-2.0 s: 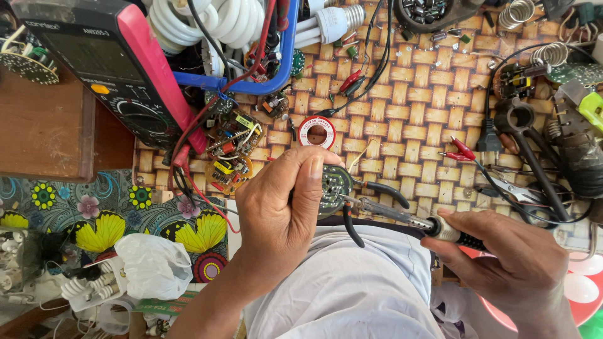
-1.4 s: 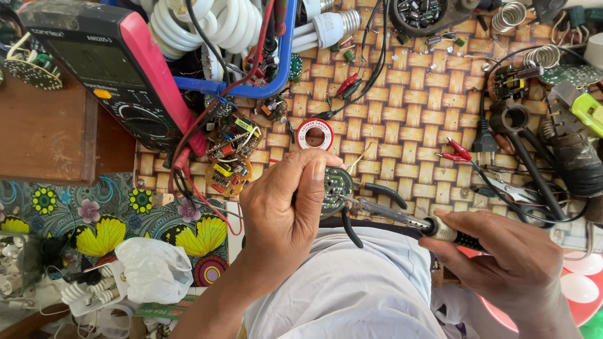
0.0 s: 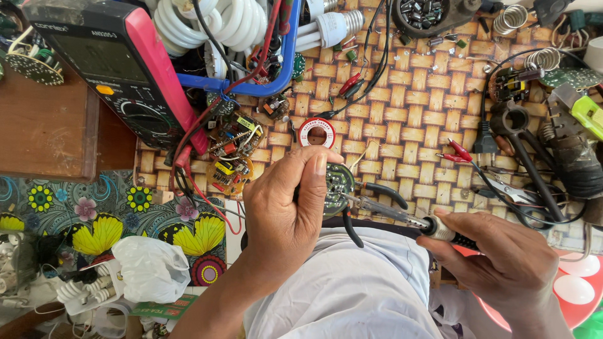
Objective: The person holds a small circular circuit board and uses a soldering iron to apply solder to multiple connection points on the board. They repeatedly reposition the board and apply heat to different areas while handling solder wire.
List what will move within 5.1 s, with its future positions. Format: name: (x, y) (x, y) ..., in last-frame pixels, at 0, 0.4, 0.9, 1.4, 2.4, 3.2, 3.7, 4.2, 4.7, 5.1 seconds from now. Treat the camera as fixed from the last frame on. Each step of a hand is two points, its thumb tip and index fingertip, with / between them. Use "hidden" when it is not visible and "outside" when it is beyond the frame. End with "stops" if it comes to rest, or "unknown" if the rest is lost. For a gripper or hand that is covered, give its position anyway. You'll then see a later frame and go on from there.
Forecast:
round green circuit board: (329, 189) (332, 190) (333, 193) (329, 191) (330, 191) (334, 194) (330, 193) (320, 188) (288, 173) (285, 167)
soldering iron: (435, 227) (437, 227) (440, 229) (444, 231) (440, 228) (444, 230) (441, 229) (457, 189) (400, 155) (377, 146)
left hand: (316, 164)/(336, 160) (318, 162)/(337, 160) (316, 163)/(338, 162) (313, 165)/(334, 161) (318, 170)/(334, 160) (320, 167)/(339, 163) (316, 167)/(336, 163) (307, 162)/(328, 159) (285, 164)/(291, 145) (284, 165)/(283, 139)
right hand: (420, 242)/(448, 220) (422, 243)/(450, 221) (424, 243)/(454, 222) (429, 245)/(451, 220) (425, 241)/(454, 220) (425, 242)/(457, 221) (422, 243)/(454, 221) (447, 211)/(463, 182) (376, 169)/(382, 161) (352, 158)/(356, 159)

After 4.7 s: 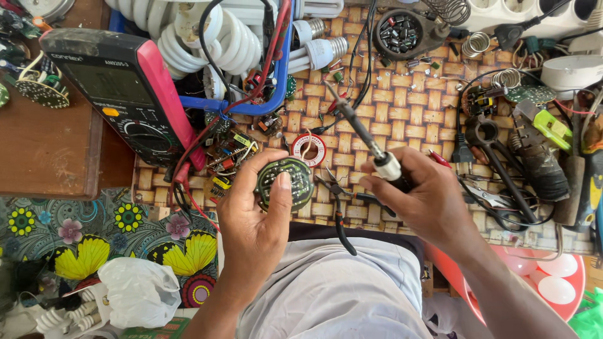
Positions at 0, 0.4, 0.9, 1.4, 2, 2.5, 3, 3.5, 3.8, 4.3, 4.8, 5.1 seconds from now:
round green circuit board: (285, 185) (282, 179) (284, 175) (288, 173) (297, 168) (297, 172) (294, 175) (288, 173) (279, 170) stops
soldering iron: (386, 166) (365, 158) (365, 162) (370, 161) (354, 170) (355, 163) (352, 162) (361, 166) (387, 191) (390, 201) (383, 202) (380, 202)
left hand: (282, 176)/(287, 158) (281, 177)/(279, 153) (287, 177)/(277, 151) (292, 174)/(280, 152) (297, 164)/(294, 144) (308, 168)/(295, 148) (307, 171)/(296, 153) (299, 168)/(285, 152) (289, 166)/(274, 148) stops
right hand: (365, 179)/(371, 172) (343, 170)/(346, 170) (348, 178)/(342, 170) (344, 179)/(349, 174) (328, 183)/(330, 170) (326, 181)/(334, 163) (324, 181)/(332, 163) (334, 187)/(340, 162) (380, 205)/(386, 171) (381, 210)/(391, 185) (374, 210)/(383, 187) (373, 208)/(382, 187)

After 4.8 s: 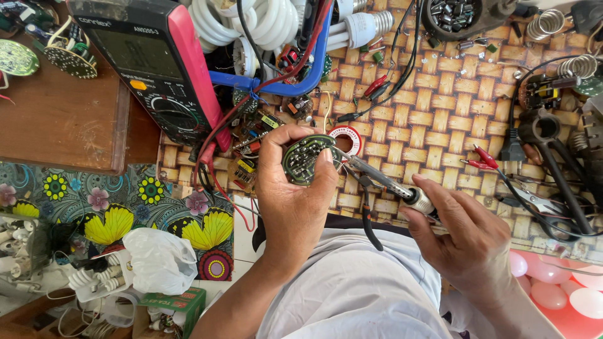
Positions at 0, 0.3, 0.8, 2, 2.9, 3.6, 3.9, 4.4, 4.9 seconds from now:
soldering iron: (418, 200) (416, 199) (411, 199) (412, 201) (413, 201) (420, 205) (422, 205) (427, 206) (433, 207)
left hand: (323, 156)/(308, 135) (322, 157)/(309, 137) (320, 157)/(307, 137) (326, 159)/(308, 140) (325, 157)/(308, 141) (321, 157)/(307, 138) (317, 158)/(307, 136) (326, 163)/(315, 137) (330, 162)/(323, 136)
right hand: (408, 208)/(421, 184) (406, 205)/(419, 183) (400, 206)/(413, 181) (399, 208)/(415, 183) (401, 210)/(412, 183) (405, 211)/(423, 184) (407, 211)/(424, 185) (415, 217)/(423, 190) (419, 215)/(431, 190)

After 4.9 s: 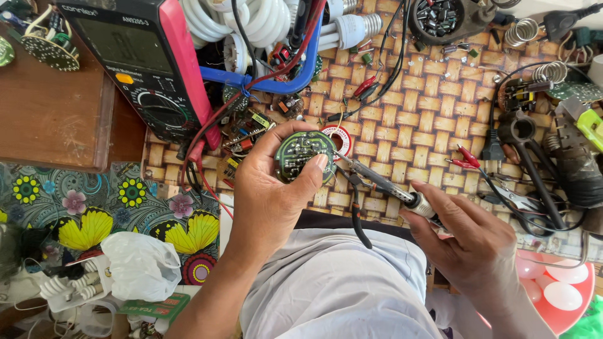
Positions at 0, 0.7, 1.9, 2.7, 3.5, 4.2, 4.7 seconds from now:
right hand: (407, 213)/(419, 188) (409, 209)/(421, 185) (411, 206)/(428, 187) (414, 207)/(428, 187) (424, 211)/(431, 194) (413, 222)/(426, 199) (418, 213)/(429, 196)

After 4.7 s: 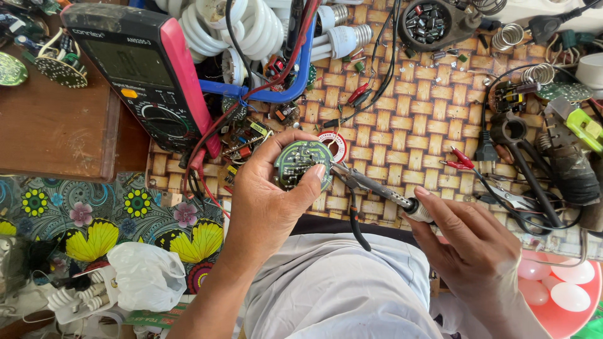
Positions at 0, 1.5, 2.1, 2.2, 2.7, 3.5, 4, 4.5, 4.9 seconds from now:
round green circuit board: (303, 167) (308, 169) (310, 177) (310, 179) (317, 183) (333, 185) (335, 183) (333, 184) (317, 177)
soldering iron: (417, 209) (414, 212) (421, 217) (421, 216) (405, 207) (390, 190) (383, 183) (380, 184) (416, 208)
left hand: (320, 169)/(316, 149) (321, 168)/(309, 147) (325, 174)/(311, 154) (327, 177)/(311, 156) (329, 181)/(310, 161) (344, 183)/(323, 171) (343, 181)/(324, 169) (340, 178)/(322, 169) (326, 173)/(310, 161)
right hand: (413, 214)/(423, 197) (411, 218)/(423, 201) (410, 224)/(428, 206) (408, 225)/(427, 204) (398, 224)/(405, 186) (363, 193)/(372, 196) (358, 188)/(368, 193) (358, 187)/(368, 190) (406, 220)/(421, 190)

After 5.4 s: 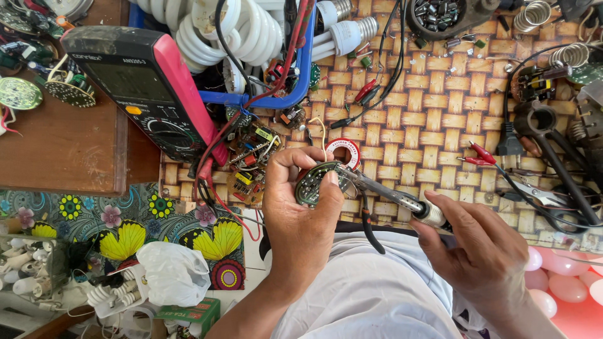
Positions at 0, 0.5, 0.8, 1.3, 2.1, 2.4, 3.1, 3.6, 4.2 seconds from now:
soldering iron: (429, 213) (422, 211) stops
right hand: (417, 221)/(434, 198) (409, 221)/(425, 197) stops

